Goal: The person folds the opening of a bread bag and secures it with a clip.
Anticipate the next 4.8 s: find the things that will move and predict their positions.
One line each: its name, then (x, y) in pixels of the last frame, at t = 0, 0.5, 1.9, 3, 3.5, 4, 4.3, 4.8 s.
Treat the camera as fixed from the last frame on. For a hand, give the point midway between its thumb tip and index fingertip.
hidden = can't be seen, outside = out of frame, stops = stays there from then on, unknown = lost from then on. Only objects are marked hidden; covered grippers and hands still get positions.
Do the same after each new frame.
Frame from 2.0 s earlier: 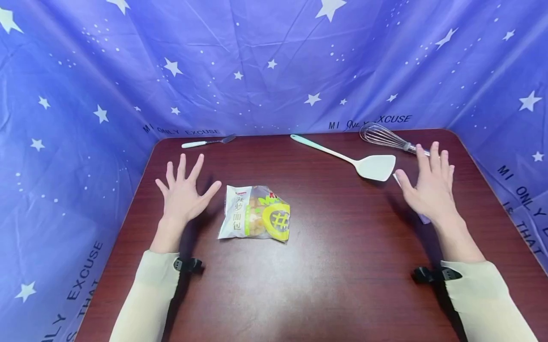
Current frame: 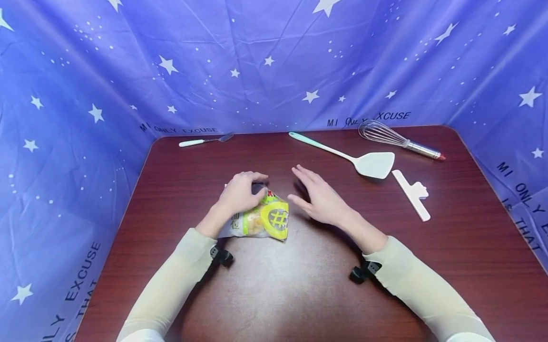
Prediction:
left hand: (270, 184) (271, 186) (265, 183) (268, 191) (277, 196) (274, 196) (264, 190) (260, 187)
right hand: (295, 183) (281, 195) (285, 198) stops

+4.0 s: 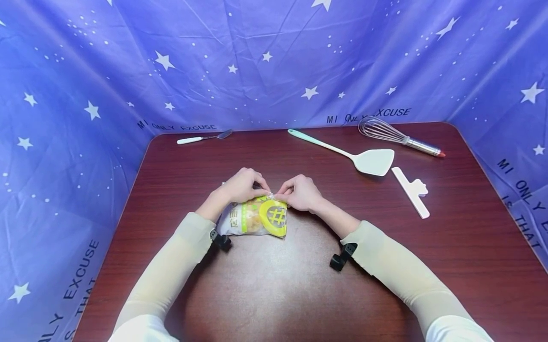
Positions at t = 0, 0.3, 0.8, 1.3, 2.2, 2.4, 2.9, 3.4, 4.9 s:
left hand: (273, 194) (263, 188) stops
right hand: (280, 199) (280, 199) (281, 198) (281, 199) (295, 194) (311, 183) (353, 161) (396, 151) (424, 174)

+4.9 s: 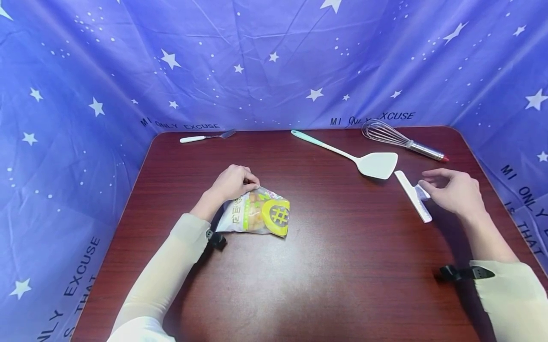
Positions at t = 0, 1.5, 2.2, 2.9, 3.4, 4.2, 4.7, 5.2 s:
pale pink bag clip: (415, 196) (437, 181) (400, 171) (353, 171) (328, 182) (310, 195) (309, 199) (309, 201)
right hand: (428, 178) (442, 170) (405, 161) (358, 160) (333, 174) (310, 188) (309, 192) (309, 192)

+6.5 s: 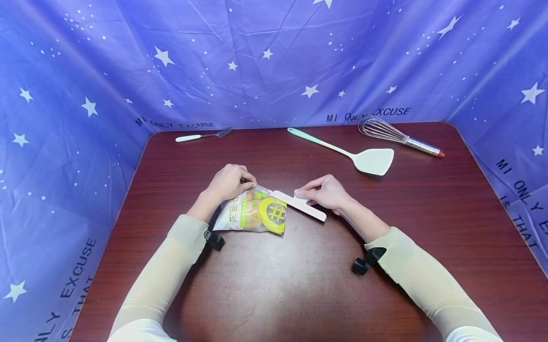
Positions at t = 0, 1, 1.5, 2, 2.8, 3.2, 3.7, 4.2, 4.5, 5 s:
pale pink bag clip: (300, 203) (298, 203) (298, 205) (296, 203) (292, 202) (290, 201) (286, 199) (284, 197) (282, 197) (280, 195)
left hand: (259, 185) (260, 196) (266, 205) (266, 206) (262, 206) stops
right hand: (300, 194) (301, 196) (301, 199) (299, 198) (295, 196) (293, 195) (288, 194) (286, 192) stops

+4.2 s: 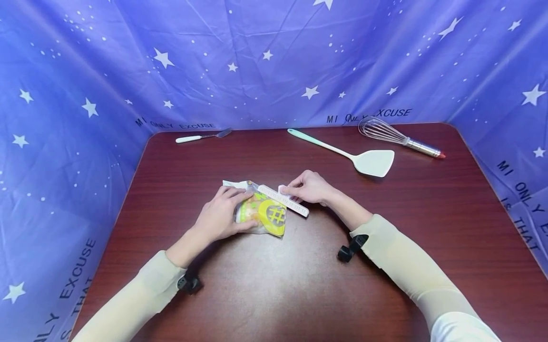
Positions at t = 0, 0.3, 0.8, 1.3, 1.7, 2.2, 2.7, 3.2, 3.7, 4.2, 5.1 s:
pale pink bag clip: (283, 199) (282, 198) (280, 196) (278, 195) (276, 194) (274, 194) (272, 192) (270, 190) stops
right hand: (286, 194) (284, 192) (282, 191) (279, 190) (278, 190) (276, 189) (274, 187) (271, 185) stops

